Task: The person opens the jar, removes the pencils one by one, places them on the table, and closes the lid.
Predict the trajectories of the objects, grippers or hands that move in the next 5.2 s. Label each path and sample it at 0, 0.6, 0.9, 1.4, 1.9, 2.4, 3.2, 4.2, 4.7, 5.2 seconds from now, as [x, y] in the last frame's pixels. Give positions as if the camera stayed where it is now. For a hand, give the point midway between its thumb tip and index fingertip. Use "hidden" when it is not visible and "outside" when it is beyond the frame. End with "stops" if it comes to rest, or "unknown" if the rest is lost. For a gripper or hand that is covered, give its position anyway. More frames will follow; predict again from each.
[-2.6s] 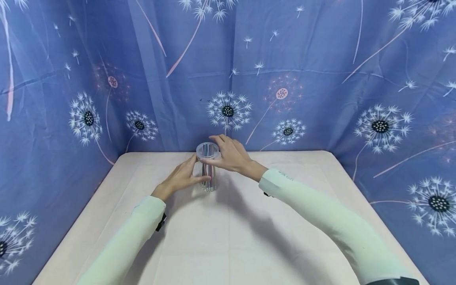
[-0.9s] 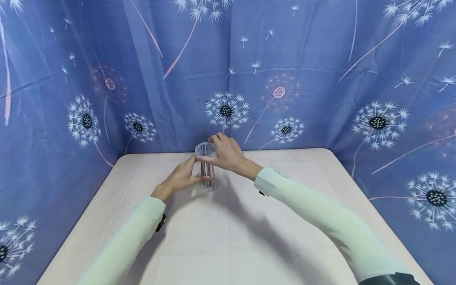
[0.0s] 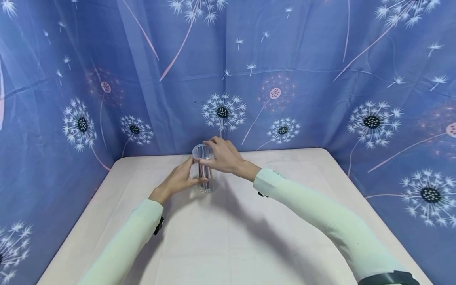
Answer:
clear round plastic lid: [203, 151] [202, 152] [203, 151] [203, 151] [203, 152] [203, 151] [205, 147] [224, 145] [227, 163] [228, 179]
right hand: [203, 151] [202, 150] [205, 152] [204, 150] [203, 148] [204, 151] [206, 145] [224, 145] [228, 163] [227, 178]

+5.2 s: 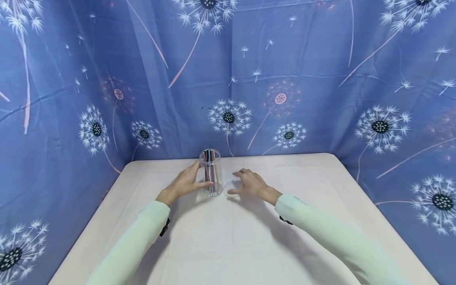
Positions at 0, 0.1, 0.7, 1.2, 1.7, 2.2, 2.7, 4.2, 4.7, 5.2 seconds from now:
right hand: [233, 182] [233, 184] [233, 189] [234, 182] [236, 169] [233, 156] [227, 146] [206, 154] stops

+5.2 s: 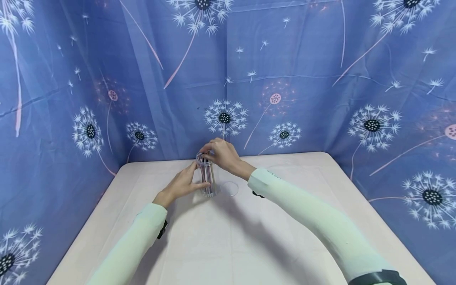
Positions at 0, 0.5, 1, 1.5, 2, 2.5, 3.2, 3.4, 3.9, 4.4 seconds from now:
black pencil: hidden hidden [207, 167] [209, 159] [210, 150] [216, 141] [221, 131] [224, 132] [237, 147] [240, 172]
right hand: [203, 155] [205, 154] [207, 147] [211, 136] [214, 122] [220, 108] [227, 101] [230, 102] [237, 120] [239, 147]

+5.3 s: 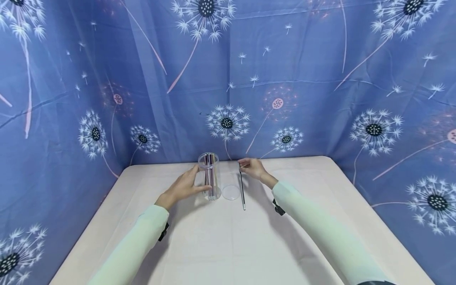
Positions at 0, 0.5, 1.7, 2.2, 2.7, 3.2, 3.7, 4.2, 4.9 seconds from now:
right hand: [242, 166] [242, 171] [241, 176] [240, 169] [236, 160] [230, 152] [224, 149] [216, 150] [210, 155]

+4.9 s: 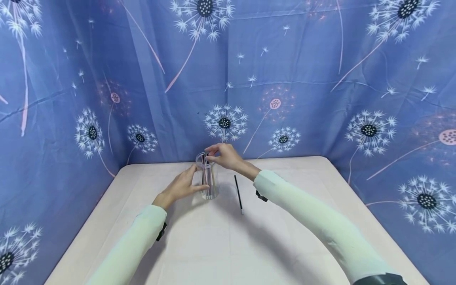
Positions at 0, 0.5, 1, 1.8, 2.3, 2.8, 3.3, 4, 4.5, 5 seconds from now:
black pencil: hidden hidden hidden [207, 168] [208, 161] [213, 150] [216, 142] [223, 135] [235, 146] [242, 163]
right hand: [208, 155] [207, 157] [207, 158] [208, 151] [210, 138] [218, 121] [223, 113] [232, 107] [239, 119] [244, 136]

